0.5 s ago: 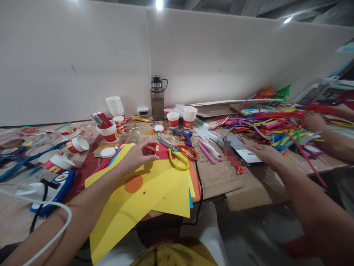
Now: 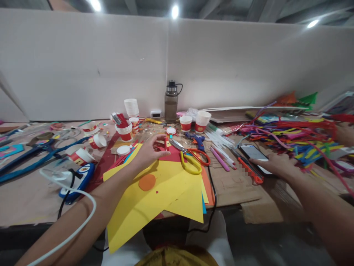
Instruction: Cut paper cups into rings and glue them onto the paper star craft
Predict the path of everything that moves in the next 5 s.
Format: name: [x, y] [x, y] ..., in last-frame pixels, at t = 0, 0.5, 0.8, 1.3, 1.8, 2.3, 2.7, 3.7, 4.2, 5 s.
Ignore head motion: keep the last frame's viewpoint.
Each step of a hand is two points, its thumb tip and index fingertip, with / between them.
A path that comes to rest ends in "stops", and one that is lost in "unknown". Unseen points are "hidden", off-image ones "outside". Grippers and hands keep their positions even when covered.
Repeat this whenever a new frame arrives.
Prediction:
short red paper cup piece: [164, 146] [156, 137] [155, 133] [143, 128] [148, 132] [152, 133] [157, 136] stops
scissors with yellow and red handles: [189, 155] [189, 155] [189, 155] [185, 150] [179, 130] [182, 136] [187, 138] [185, 140] [185, 140] [183, 142]
left hand: [171, 153]/[167, 137] [166, 146]/[163, 130] [148, 128]/[158, 129] [135, 122]/[147, 125] [151, 129]/[147, 128] [153, 135]/[154, 131] [162, 146]/[158, 123] [156, 140]/[160, 129] [161, 141]/[159, 128] [162, 143]/[159, 125]

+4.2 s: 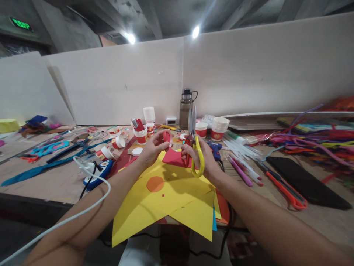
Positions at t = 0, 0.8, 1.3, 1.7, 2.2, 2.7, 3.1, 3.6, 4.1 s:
short red paper cup piece: [165, 137] [166, 138] [170, 141] [175, 146] [176, 148] [159, 135] [157, 135] [160, 137] [161, 139]
scissors with yellow and red handles: [194, 143] [192, 145] [191, 145] [189, 145] [190, 146] [190, 151] [186, 162] [185, 163] [185, 159]
left hand: [170, 142]/[170, 131] [171, 145]/[170, 129] [175, 148]/[174, 132] [179, 155]/[181, 137] [180, 154]/[181, 139] [154, 128]/[165, 127] [152, 130]/[162, 127] [158, 136]/[165, 126] [158, 131]/[167, 130]
right hand: [182, 146]/[185, 137] [183, 142]/[182, 140] [182, 144]/[185, 147] [180, 146]/[184, 147] [179, 147]/[183, 147] [186, 152]/[189, 148] [188, 166]/[189, 162] [190, 168]/[187, 161] [188, 161]/[185, 160]

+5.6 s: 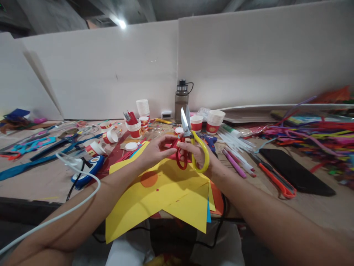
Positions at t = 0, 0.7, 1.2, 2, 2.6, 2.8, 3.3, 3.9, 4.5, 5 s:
short red paper cup piece: [173, 146] [151, 129] [152, 131] stops
scissors with yellow and red handles: [190, 139] [179, 149] [179, 150] [179, 149] [179, 150] [179, 150] [179, 151] [178, 152] [181, 149] [181, 149]
left hand: [177, 149]/[178, 139] [150, 127]/[155, 119] [154, 130]/[159, 123] [155, 131]/[159, 123] [155, 131]/[160, 123] [156, 131]/[159, 123] [157, 129]/[160, 124] [155, 128]/[159, 120] [155, 131]/[160, 123] [157, 131]/[161, 124]
right hand: [178, 143]/[180, 152] [172, 154]/[176, 155] [171, 156]/[178, 158] [171, 157]/[177, 159] [170, 157]/[177, 160] [171, 157]/[177, 160] [172, 156]/[176, 161] [170, 158]/[175, 159] [172, 155]/[180, 158] [172, 155]/[179, 158]

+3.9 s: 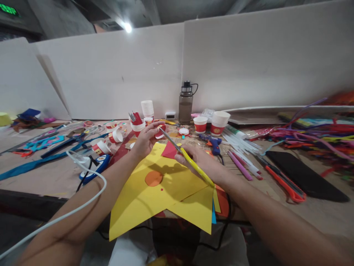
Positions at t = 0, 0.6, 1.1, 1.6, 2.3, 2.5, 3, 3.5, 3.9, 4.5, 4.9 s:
scissors with yellow and red handles: [183, 152] [187, 149] [187, 150] [187, 150] [189, 146] [189, 145] [188, 147] stops
left hand: [160, 129]/[165, 121] [161, 131]/[165, 124] [162, 132]/[166, 125] [165, 133]/[167, 124] [162, 130]/[162, 129] [164, 131]/[162, 130] [161, 130]/[161, 131] stops
right hand: [176, 159]/[180, 159] [178, 155]/[185, 159] [177, 155]/[184, 159] [177, 153]/[185, 159] [181, 151]/[184, 153] [187, 149]/[186, 143] [190, 150]/[186, 140] stops

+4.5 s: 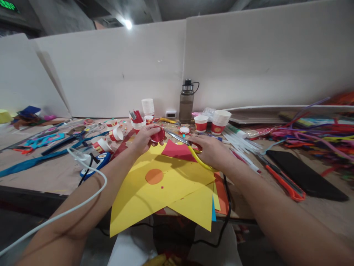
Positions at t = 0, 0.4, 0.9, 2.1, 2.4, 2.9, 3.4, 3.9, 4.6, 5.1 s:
short red paper cup piece: [157, 135] [158, 136] [161, 137] [159, 137] [160, 138] [160, 139] [159, 137] [175, 153] [175, 146] [176, 141]
scissors with yellow and red handles: [189, 146] [189, 146] [189, 147] [188, 145] [187, 146] [187, 146] [190, 145] [196, 136] [200, 135] [194, 137]
left hand: [162, 129]/[161, 130] [163, 129]/[162, 132] [165, 133]/[164, 133] [163, 131]/[165, 132] [163, 132]/[164, 134] [163, 132]/[164, 135] [164, 131]/[164, 134] [178, 148]/[180, 151] [178, 144]/[179, 146] [179, 141]/[171, 137]
right hand: [191, 149]/[185, 139] [190, 149]/[186, 139] [189, 150]/[185, 140] [189, 149]/[186, 139] [191, 148]/[186, 139] [192, 150]/[186, 140] [190, 148]/[186, 141] [183, 145]/[186, 131] [189, 140]/[192, 128] [183, 146]/[188, 131]

